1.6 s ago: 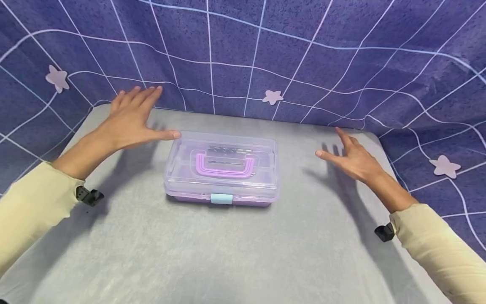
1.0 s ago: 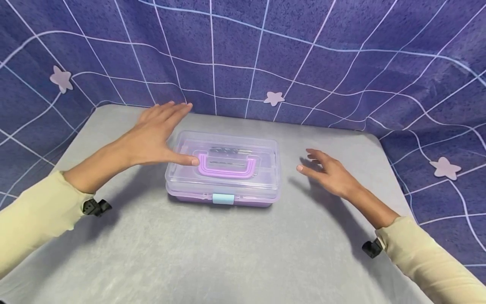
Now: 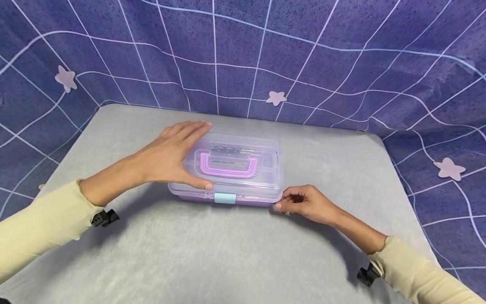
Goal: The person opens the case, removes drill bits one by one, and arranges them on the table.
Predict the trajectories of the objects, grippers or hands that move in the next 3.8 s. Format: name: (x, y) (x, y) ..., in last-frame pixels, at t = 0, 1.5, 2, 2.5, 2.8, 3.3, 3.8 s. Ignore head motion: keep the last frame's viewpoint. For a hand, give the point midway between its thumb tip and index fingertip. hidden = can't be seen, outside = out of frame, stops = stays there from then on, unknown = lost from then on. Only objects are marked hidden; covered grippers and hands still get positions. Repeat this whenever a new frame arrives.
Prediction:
right hand: (273, 207) (229, 208) (224, 203) (222, 206) (222, 209) (229, 225) (256, 220)

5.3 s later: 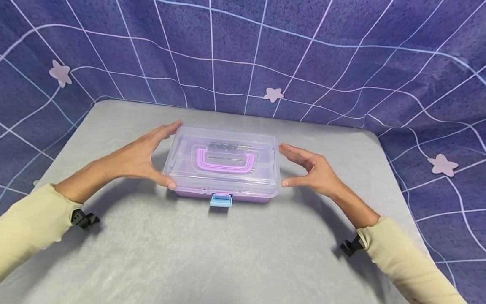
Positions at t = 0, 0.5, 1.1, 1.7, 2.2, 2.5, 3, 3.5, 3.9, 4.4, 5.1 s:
purple case with clear lid: (222, 165) (222, 165) (223, 165) (223, 161) (223, 158) (223, 156) (224, 157) (224, 153) (224, 149) (224, 145) (225, 143)
left hand: (172, 154) (173, 154) (172, 153) (173, 138) (176, 128) (178, 123) (178, 115) (176, 107) (182, 94) (184, 86) (185, 88)
right hand: (277, 164) (274, 165) (275, 165) (278, 151) (277, 143) (276, 140) (277, 133) (280, 125) (280, 115) (278, 106) (276, 104)

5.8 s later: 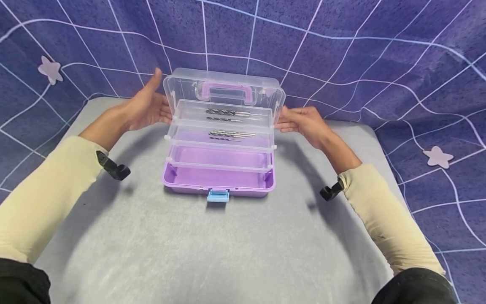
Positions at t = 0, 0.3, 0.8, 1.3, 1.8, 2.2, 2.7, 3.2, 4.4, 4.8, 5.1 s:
left hand: (168, 91) (169, 98) (169, 97) (174, 105) (177, 114) (177, 117) (175, 114) (170, 117) (179, 150) (181, 154) (182, 156)
right hand: (272, 112) (273, 116) (271, 112) (267, 113) (264, 119) (263, 123) (264, 125) (271, 124) (254, 93) (245, 91) (243, 91)

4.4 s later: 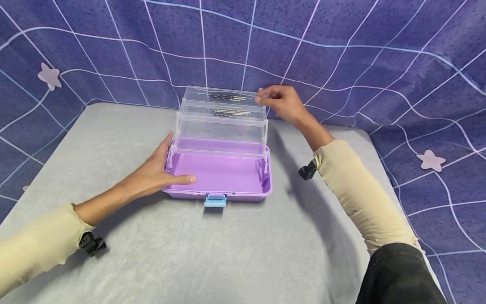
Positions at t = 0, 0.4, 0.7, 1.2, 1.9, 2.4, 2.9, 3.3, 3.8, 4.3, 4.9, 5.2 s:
metal drill bit: (228, 96) (228, 96) (228, 96) (231, 97) (231, 100) (235, 98) (243, 94) (251, 93) (264, 94) (278, 96) (290, 101) (292, 106)
left hand: (177, 153) (179, 157) (180, 160) (180, 160) (180, 160) (181, 161) (180, 161) (179, 161) (180, 161) stops
right hand: (251, 98) (242, 96) (240, 96) (240, 97) (242, 100) (246, 99) (252, 97) (260, 99) (276, 100) (289, 102) (300, 107) (303, 111)

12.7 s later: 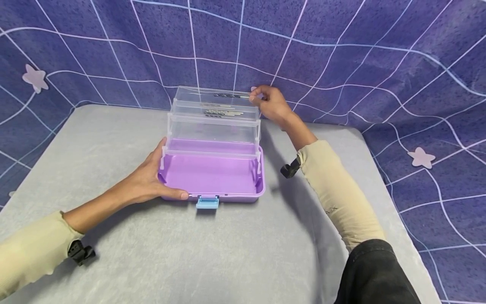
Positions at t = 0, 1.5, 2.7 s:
metal drill bit: (232, 95) (274, 101) (294, 126)
right hand: (246, 98) (284, 105) (302, 128)

